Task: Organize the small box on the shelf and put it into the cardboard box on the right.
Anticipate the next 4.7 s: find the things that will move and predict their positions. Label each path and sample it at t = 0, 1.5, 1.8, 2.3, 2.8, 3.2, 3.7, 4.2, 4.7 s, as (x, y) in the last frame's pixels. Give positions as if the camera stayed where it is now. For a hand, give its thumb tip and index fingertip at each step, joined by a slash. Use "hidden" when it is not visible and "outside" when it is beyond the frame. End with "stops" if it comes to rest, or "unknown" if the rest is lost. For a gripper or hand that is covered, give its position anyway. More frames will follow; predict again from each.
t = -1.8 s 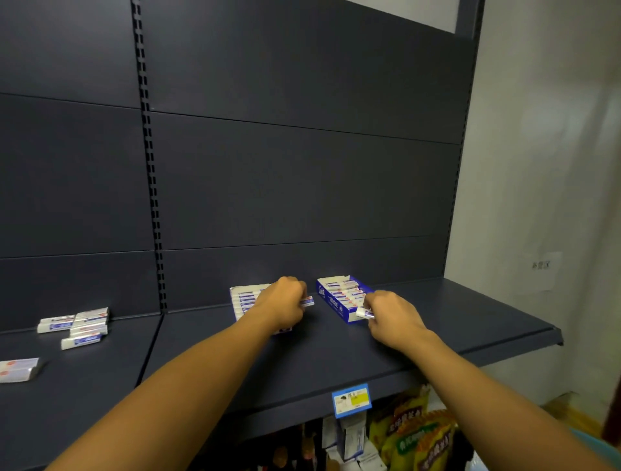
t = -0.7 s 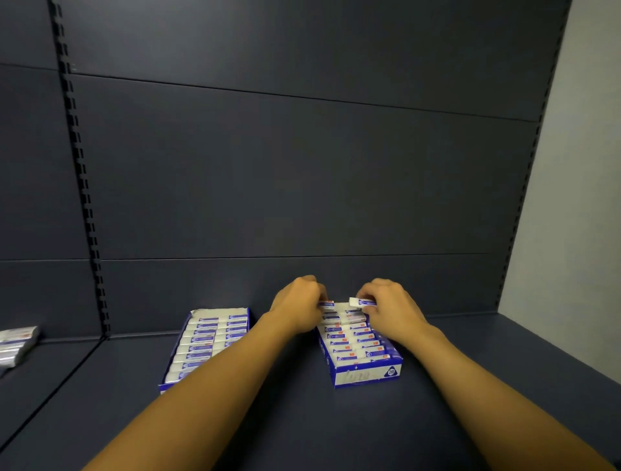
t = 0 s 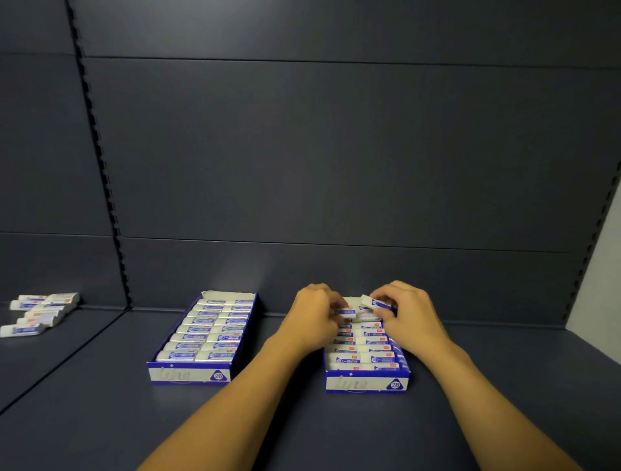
small white and blue box: (376, 304) (370, 321) (366, 321) (370, 321) hidden hidden hidden hidden hidden
left hand: (338, 313)/(345, 300) (301, 304)/(301, 298) (301, 305)/(302, 299) (298, 302)/(302, 293) (185, 300)/(187, 299) outside/(8, 343) outside outside outside
right hand: (375, 310)/(373, 297) (368, 320)/(364, 310) (368, 321)/(366, 318) (383, 300)/(373, 296) (315, 301)/(304, 286) (218, 327)/(214, 315) (65, 348)/(71, 337) (31, 321)/(30, 317) (46, 288)/(41, 282)

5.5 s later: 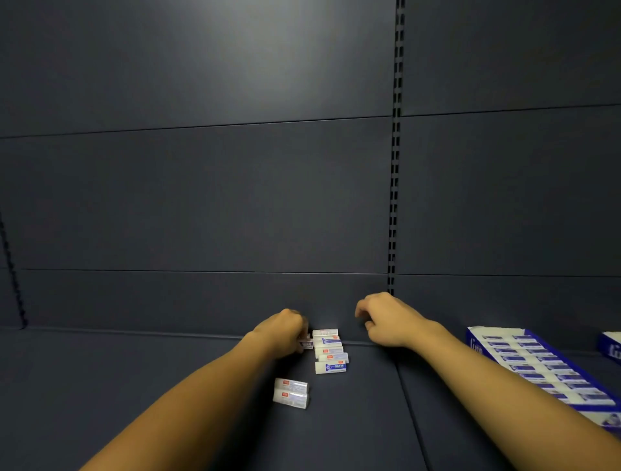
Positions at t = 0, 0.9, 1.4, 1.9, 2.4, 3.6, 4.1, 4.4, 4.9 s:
small white and blue box: (307, 342) (239, 353) (194, 367) (192, 361) (270, 333) hidden outside outside outside
small white and blue box: (325, 332) (295, 338) (294, 334) (293, 341) (335, 320) outside outside outside outside
left hand: (298, 347)/(300, 336) (228, 359)/(230, 348) (183, 375)/(187, 360) (179, 370)/(185, 357) (261, 341)/(260, 330) (553, 431)/(537, 404) outside outside outside
right hand: (375, 321)/(359, 316) (295, 340)/(296, 333) (292, 340)/(292, 327) (295, 345)/(294, 337) (340, 326)/(335, 316) outside outside outside outside

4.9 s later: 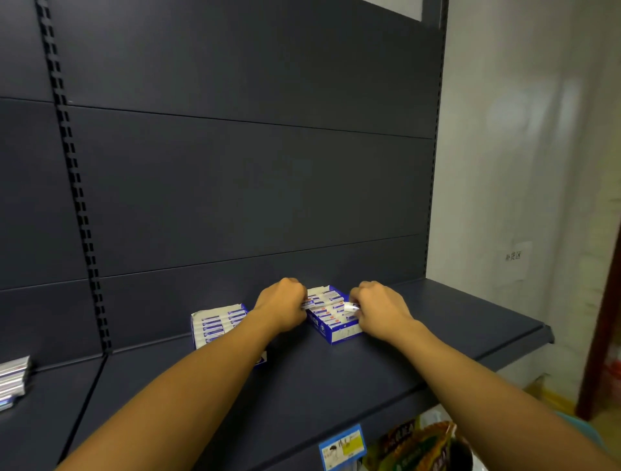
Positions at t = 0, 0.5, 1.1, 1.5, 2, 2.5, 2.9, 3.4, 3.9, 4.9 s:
small white and blue box: (309, 303) (313, 295) (323, 296) (320, 306) (321, 305) (320, 304) (316, 307) (316, 307) (316, 307) hidden
small white and blue box: (352, 307) (342, 290) (342, 289) (340, 295) (341, 294) (340, 292) (339, 299) (340, 301) (342, 299) hidden
left hand: (304, 307)/(303, 298) (311, 299)/(310, 289) (319, 300)/(321, 289) (319, 307)/(319, 300) (323, 304)/(322, 297) (322, 305)/(319, 300) (298, 300)/(297, 292) (292, 307)/(291, 299) (280, 294)/(280, 288) (28, 406)/(20, 409)
right hand: (357, 312)/(351, 299) (341, 293)/(335, 283) (339, 294)/(333, 285) (337, 297)/(332, 289) (338, 297)/(332, 288) (338, 296)/(333, 287) (337, 300)/(331, 293) (335, 304)/(331, 297) (344, 287)/(340, 279) (233, 330)/(221, 320)

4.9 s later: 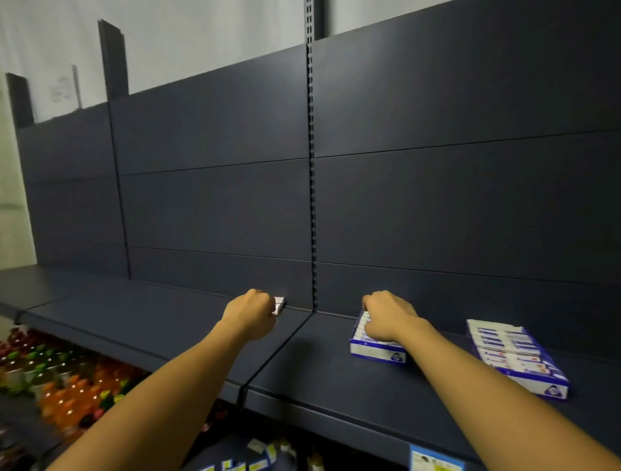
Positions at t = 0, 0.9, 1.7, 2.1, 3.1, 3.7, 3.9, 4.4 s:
small white and blue box: hidden (231, 317) (231, 317) (230, 316) (200, 291) (206, 295) (218, 300) (251, 313)
small white and blue box: hidden (229, 323) (229, 323) (229, 323) (228, 322) (234, 310) (243, 313) (286, 331)
left hand: (265, 312)/(264, 313) (186, 325)/(196, 319) (233, 312)/(240, 309) (230, 314)/(240, 313) (205, 295)/(208, 291) (211, 300)/(216, 294) (222, 305)/(228, 298) (257, 315)/(263, 311)
right hand: (373, 321)/(369, 311) (273, 324)/(272, 318) (273, 301)/(270, 297) (267, 300)/(264, 295) (220, 320)/(227, 315) (228, 316)/(231, 307) (235, 319)/(240, 308) (281, 332)/(280, 325)

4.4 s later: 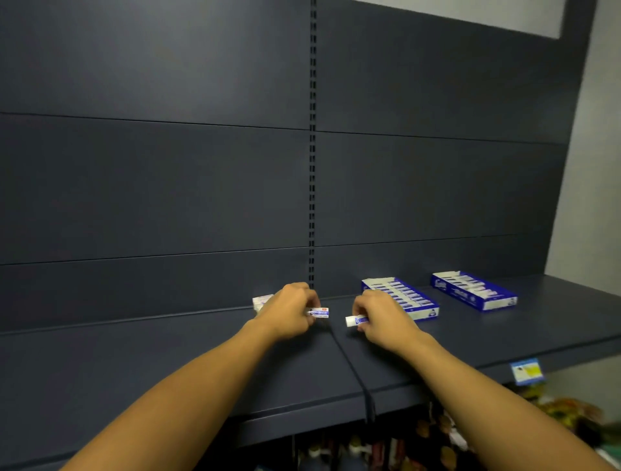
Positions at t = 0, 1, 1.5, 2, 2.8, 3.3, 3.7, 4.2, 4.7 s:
small white and blue box: (318, 313) (481, 326) (502, 317) (480, 287) (462, 271) (476, 275) (480, 281) stops
small white and blue box: (356, 320) (529, 336) (536, 325) (506, 293) (483, 272) (480, 276) (481, 279) (479, 281) (481, 284)
left hand: (311, 315)/(315, 309) (466, 327)/(466, 315) (490, 319)/(491, 308) (472, 290)/(471, 281) (452, 275)/(451, 269) (464, 279)/(461, 273) (471, 284)/(467, 278) (468, 287)/(462, 279) (469, 284)/(466, 282)
right hand: (359, 322)/(356, 316) (535, 342)/(530, 328) (540, 332)/(536, 320) (512, 295)/(506, 286) (484, 275)/(480, 267) (483, 278)/(480, 272) (484, 280)/(480, 274) (482, 283)/(477, 275) (483, 285)/(481, 278)

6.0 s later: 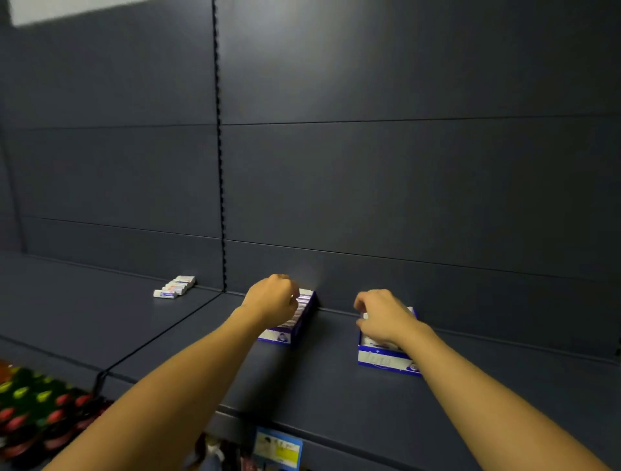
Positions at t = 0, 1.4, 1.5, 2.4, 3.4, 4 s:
small white and blue box: (164, 294) (164, 294) (164, 294) (166, 294) (141, 280) (146, 282)
left hand: (292, 295)/(296, 292) (78, 316)/(95, 310) (86, 315)/(102, 307) (157, 296)/(160, 290) (129, 281)/(140, 280) (136, 284)/(147, 279)
right hand: (361, 321)/(355, 307) (162, 318)/(162, 312) (163, 314)/(163, 308) (196, 280)/(193, 277) (168, 296)/(170, 288) (171, 302)/(170, 291)

